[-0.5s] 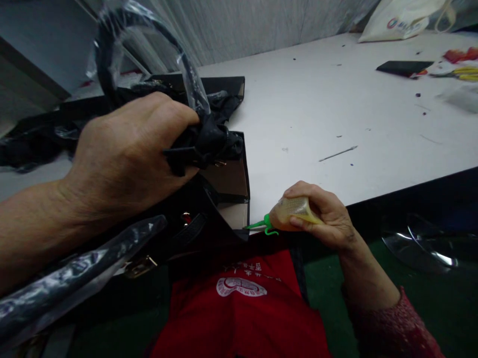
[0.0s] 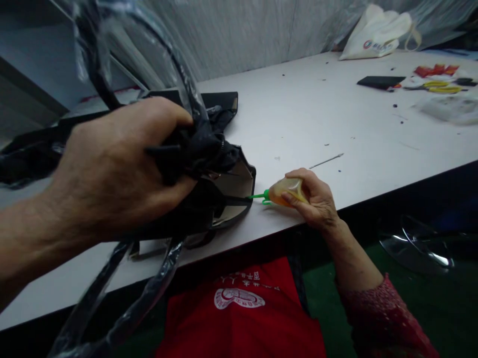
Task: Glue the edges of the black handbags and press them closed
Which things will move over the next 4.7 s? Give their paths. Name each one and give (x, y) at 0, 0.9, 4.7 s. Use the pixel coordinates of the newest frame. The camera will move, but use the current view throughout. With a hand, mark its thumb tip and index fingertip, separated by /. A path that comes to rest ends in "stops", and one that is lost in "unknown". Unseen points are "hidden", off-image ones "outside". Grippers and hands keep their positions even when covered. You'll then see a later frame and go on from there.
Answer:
black handbag with plastic-wrapped handles: (187, 213) (195, 219) (196, 221)
glue bottle with green nozzle: (285, 192) (284, 205) (270, 193)
right hand: (282, 196)/(285, 177) (282, 203)/(286, 186) (259, 202)/(260, 180)

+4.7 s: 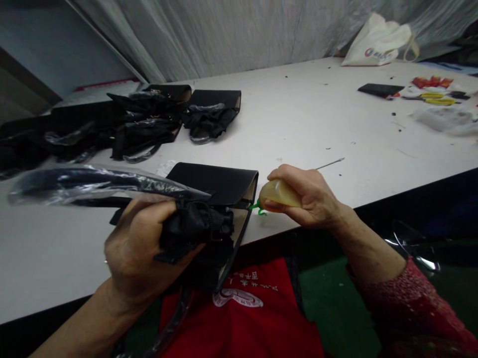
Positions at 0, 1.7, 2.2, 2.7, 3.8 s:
glue bottle with green nozzle: (278, 195) (283, 191) (287, 196) (288, 200) (288, 212)
left hand: (200, 225)/(180, 220) (199, 228)/(179, 226) (202, 231)/(178, 226) (197, 231)/(181, 225) (200, 224)/(175, 230)
right hand: (266, 204)/(268, 182) (279, 195)/(281, 177) (282, 199)/(283, 181) (285, 207)/(287, 186) (284, 220)/(287, 197)

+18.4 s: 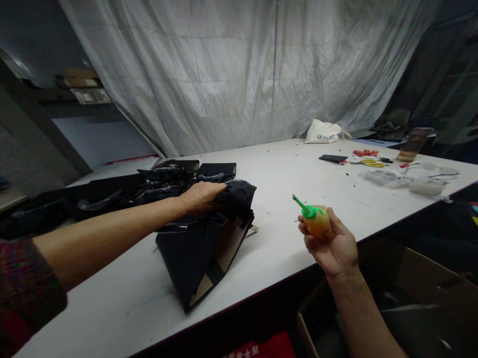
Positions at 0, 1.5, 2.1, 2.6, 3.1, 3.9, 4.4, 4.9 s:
black handbag with plastic-wrapped handles: (205, 243) hidden (197, 261) (199, 262) stops
glue bottle with green nozzle: (318, 223) (280, 222) (273, 218) (277, 217) (273, 218) (275, 221) (272, 223) (277, 231)
right hand: (325, 209)/(313, 209) (281, 218)/(284, 213) (274, 217)/(277, 209) (275, 214)/(278, 207) (274, 216)/(277, 209) (271, 219)/(276, 211) (273, 221)/(277, 213) (274, 228)/(277, 219)

